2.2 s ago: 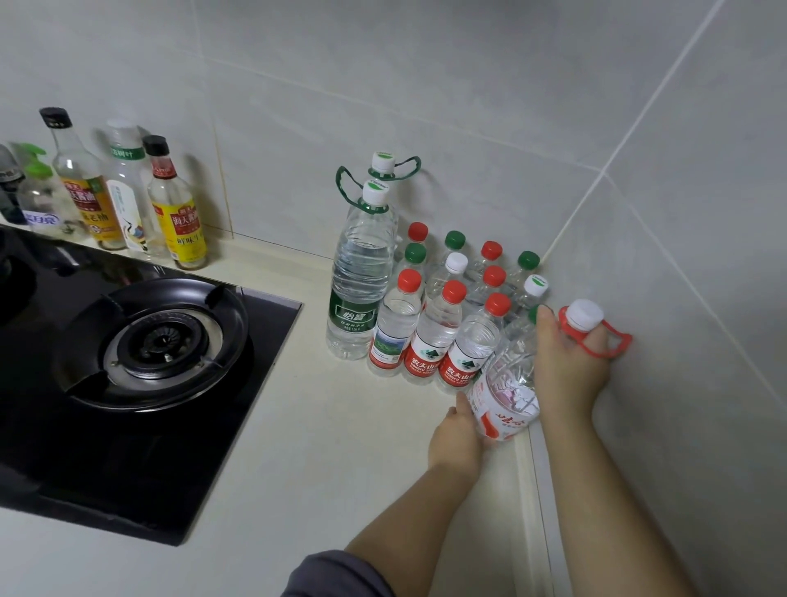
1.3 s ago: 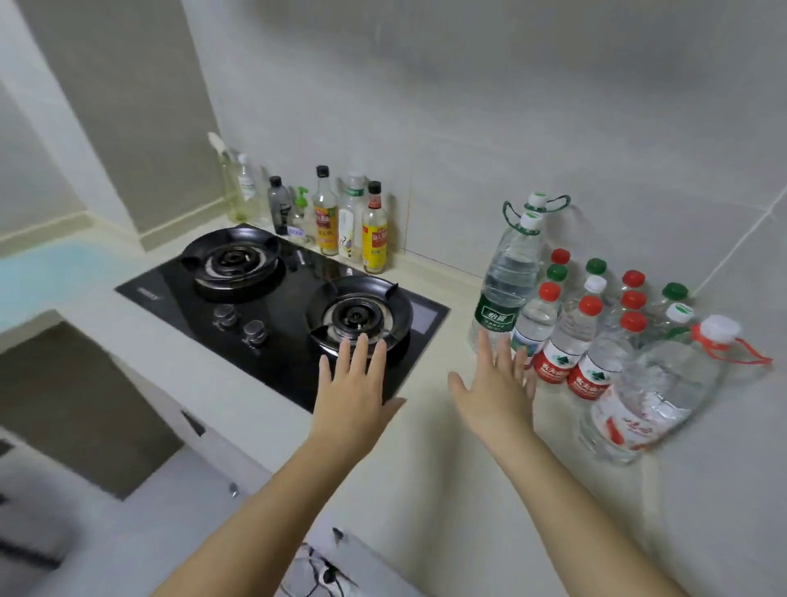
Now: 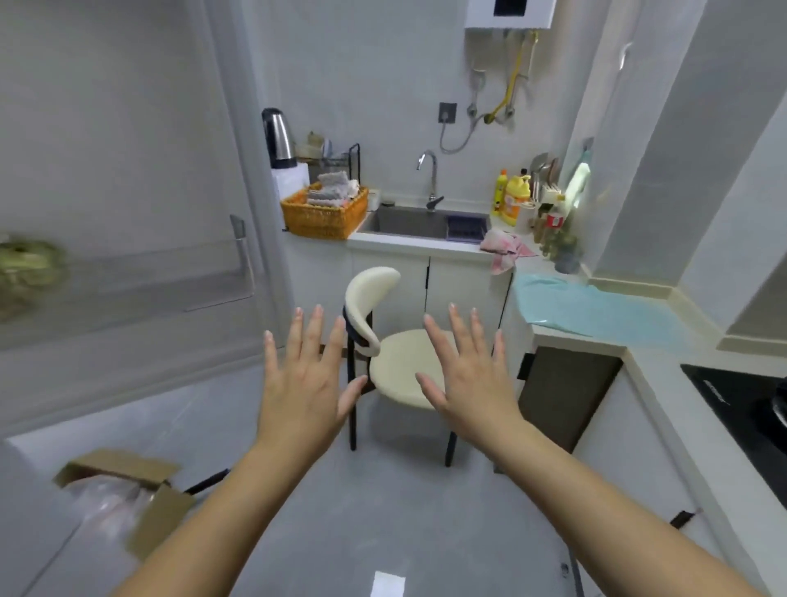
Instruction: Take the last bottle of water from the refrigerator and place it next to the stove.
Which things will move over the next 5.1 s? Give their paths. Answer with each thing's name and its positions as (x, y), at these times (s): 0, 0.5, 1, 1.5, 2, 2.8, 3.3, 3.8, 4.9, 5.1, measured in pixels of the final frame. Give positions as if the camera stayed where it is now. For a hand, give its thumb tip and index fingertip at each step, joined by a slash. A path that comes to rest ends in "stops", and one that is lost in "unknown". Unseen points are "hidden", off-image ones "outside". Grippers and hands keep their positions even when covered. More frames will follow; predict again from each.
left hand: (361, 379)/(332, 326) (186, 408)/(133, 364) outside outside outside outside unknown
right hand: (416, 367)/(428, 309) (264, 389)/(260, 333) outside outside outside outside outside outside outside outside

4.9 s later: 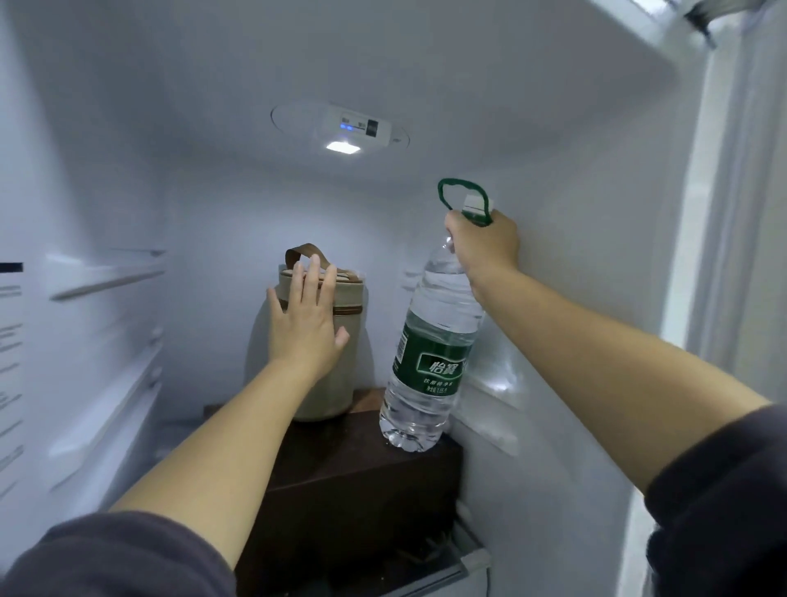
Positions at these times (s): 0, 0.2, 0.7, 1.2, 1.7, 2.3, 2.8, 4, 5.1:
large water bottle with green label: (438, 337) (458, 352) (481, 510) outside outside outside outside hidden hidden
left hand: (346, 321)/(328, 263) (382, 363)/(350, 303) (356, 533)/(349, 452) (362, 546)/(348, 454) (361, 545)/(347, 456) outside outside unknown
right hand: (452, 225)/(450, 228) (466, 225)/(468, 229) (479, 354)/(475, 361) (464, 507)/(470, 508) (462, 510)/(464, 504) (471, 522)/(478, 520) (482, 543)/(498, 538) unknown

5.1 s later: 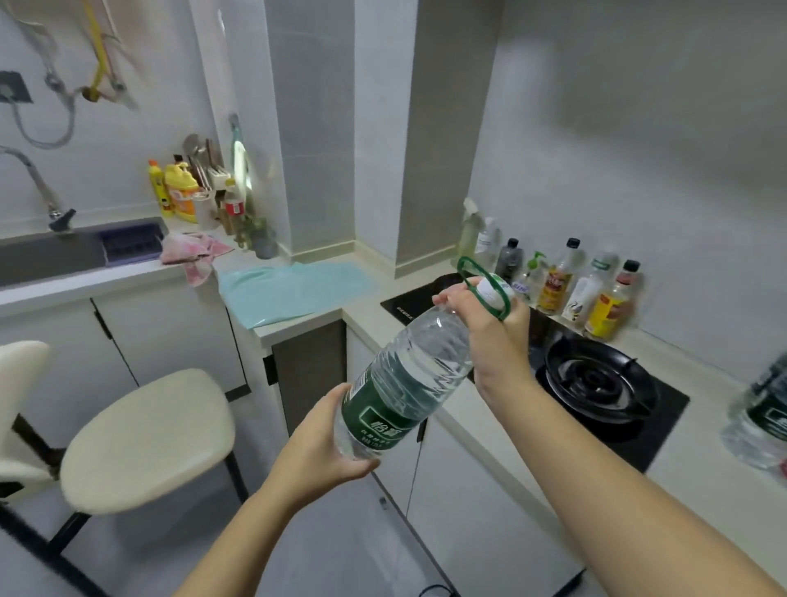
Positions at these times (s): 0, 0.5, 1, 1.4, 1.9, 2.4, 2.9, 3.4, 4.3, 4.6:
large water bottle with green label: (411, 374) (663, 385) outside outside outside outside outside outside outside outside
left hand: (384, 460)/(359, 382) (597, 469)/(569, 398) (742, 523)/(704, 457) (759, 529)/(723, 464) (762, 531)/(722, 469) outside outside outside outside outside
right hand: (447, 293)/(444, 295) (671, 317)/(667, 321) outside (778, 396)/outside outside outside outside outside outside outside

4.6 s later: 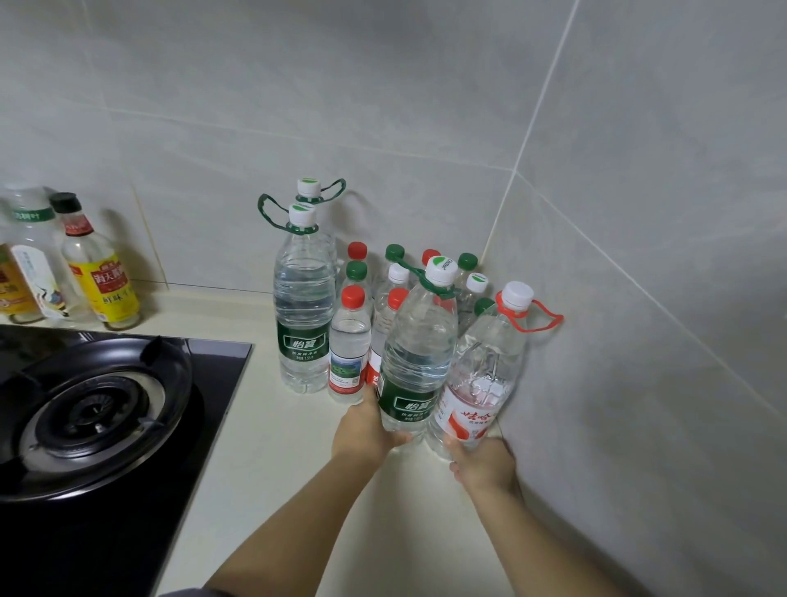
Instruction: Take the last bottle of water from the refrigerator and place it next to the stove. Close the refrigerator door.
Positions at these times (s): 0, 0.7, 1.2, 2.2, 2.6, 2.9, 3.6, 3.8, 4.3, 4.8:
left hand: (414, 435)/(381, 387) (252, 526)/(212, 465) unknown
right hand: (438, 437)/(454, 456) (328, 516)/(361, 471) unknown

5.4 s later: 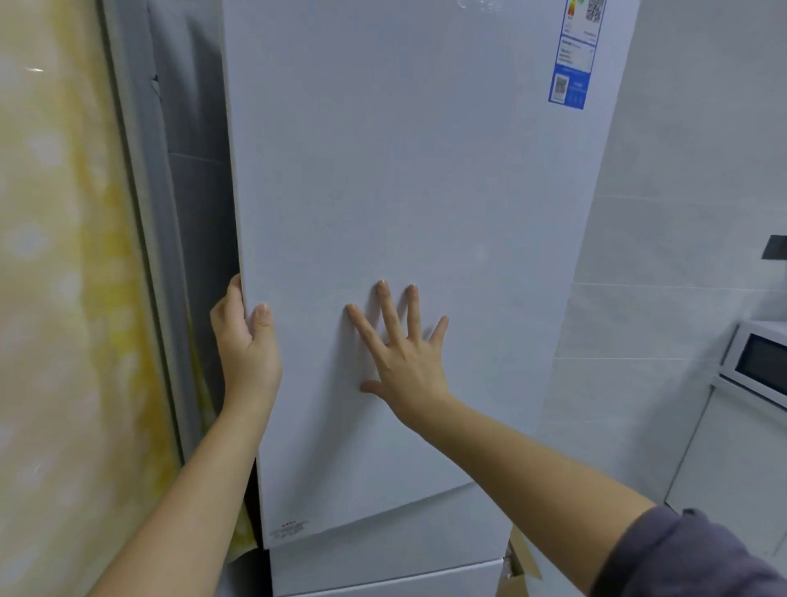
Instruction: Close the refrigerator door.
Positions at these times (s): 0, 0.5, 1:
left hand: (259, 303)/(242, 271) (263, 284)/(252, 260) (263, 285)/(250, 262)
right hand: (362, 389)/(358, 303) (352, 364)/(345, 287) (352, 361)/(345, 286)

